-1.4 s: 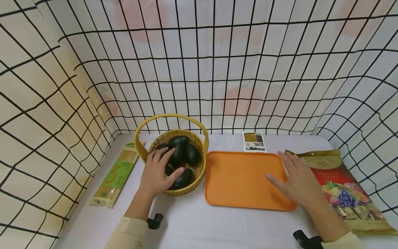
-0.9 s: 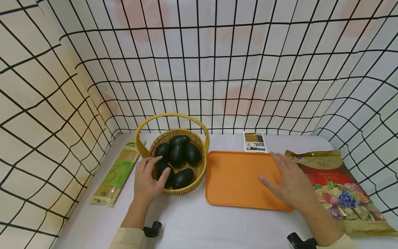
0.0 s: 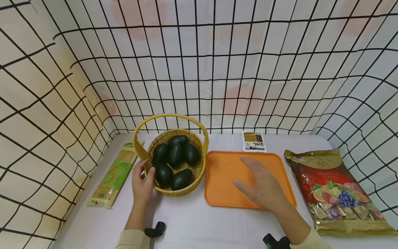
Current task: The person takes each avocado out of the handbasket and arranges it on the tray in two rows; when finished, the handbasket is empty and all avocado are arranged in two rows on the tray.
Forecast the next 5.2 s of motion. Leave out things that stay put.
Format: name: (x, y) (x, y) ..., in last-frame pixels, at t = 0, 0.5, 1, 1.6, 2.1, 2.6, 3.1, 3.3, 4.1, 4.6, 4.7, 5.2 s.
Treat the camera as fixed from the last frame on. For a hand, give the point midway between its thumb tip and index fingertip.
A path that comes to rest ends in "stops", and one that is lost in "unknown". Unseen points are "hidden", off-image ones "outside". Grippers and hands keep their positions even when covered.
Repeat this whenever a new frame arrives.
dark green avocado: (182, 179) (182, 179) (182, 179) (182, 179) (182, 179) (182, 179) (179, 179) (179, 179) (178, 178) (178, 171) (177, 169) (178, 167)
right hand: (240, 168) (225, 170) (214, 171) (199, 170) (183, 168) (174, 176) (177, 180) (178, 181) (177, 179) (176, 170) (176, 168) (177, 165)

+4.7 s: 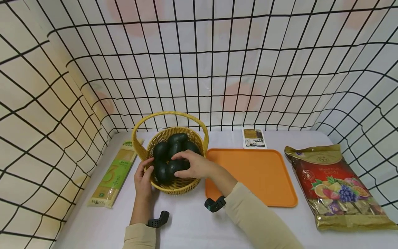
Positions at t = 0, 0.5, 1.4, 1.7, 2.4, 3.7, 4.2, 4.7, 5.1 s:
dark green avocado: (178, 168) (179, 166) (193, 167) (201, 169) (218, 166) (214, 155) stops
right hand: (176, 167) (177, 163) (193, 165) (201, 166) (218, 161) (218, 147) (217, 147) stops

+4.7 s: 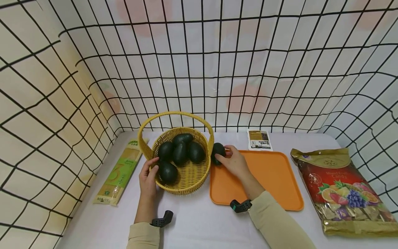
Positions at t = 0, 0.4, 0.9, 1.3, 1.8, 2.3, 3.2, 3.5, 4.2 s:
right hand: (223, 150) (225, 150) (226, 149) (220, 152) (202, 159) (181, 162) (171, 164) (170, 168) (169, 172)

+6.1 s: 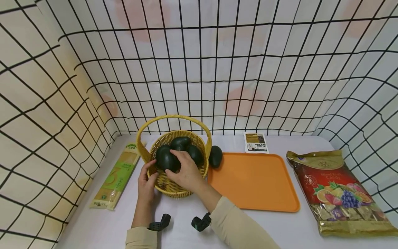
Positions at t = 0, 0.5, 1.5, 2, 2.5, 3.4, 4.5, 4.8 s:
dark green avocado: (167, 160) (168, 158) (183, 163) (196, 166) (209, 169) (220, 176) (215, 188) (216, 188)
right hand: (171, 160) (172, 159) (187, 164) (201, 166) (213, 167) (221, 172) (215, 182) (216, 182)

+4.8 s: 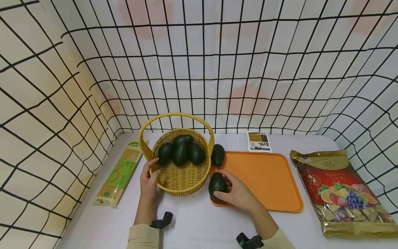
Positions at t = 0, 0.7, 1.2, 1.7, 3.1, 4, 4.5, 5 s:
dark green avocado: (180, 155) (180, 155) (180, 155) (180, 155) (180, 155) (180, 155) (179, 154) (174, 161)
right hand: (218, 181) (219, 180) (219, 181) (220, 179) (195, 166) (181, 154) (180, 153) (179, 156)

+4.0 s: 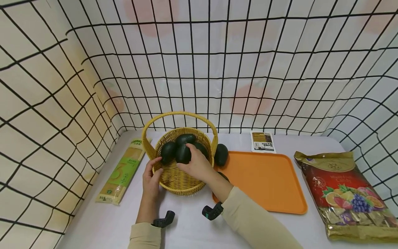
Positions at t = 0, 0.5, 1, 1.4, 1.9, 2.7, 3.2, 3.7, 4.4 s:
dark green avocado: (183, 154) (182, 154) (177, 160) (173, 164) (173, 166) (176, 159) (176, 154) (175, 154) (186, 161)
right hand: (185, 153) (183, 152) (182, 156) (180, 159) (178, 163) (179, 155) (181, 149) (179, 151) (188, 158)

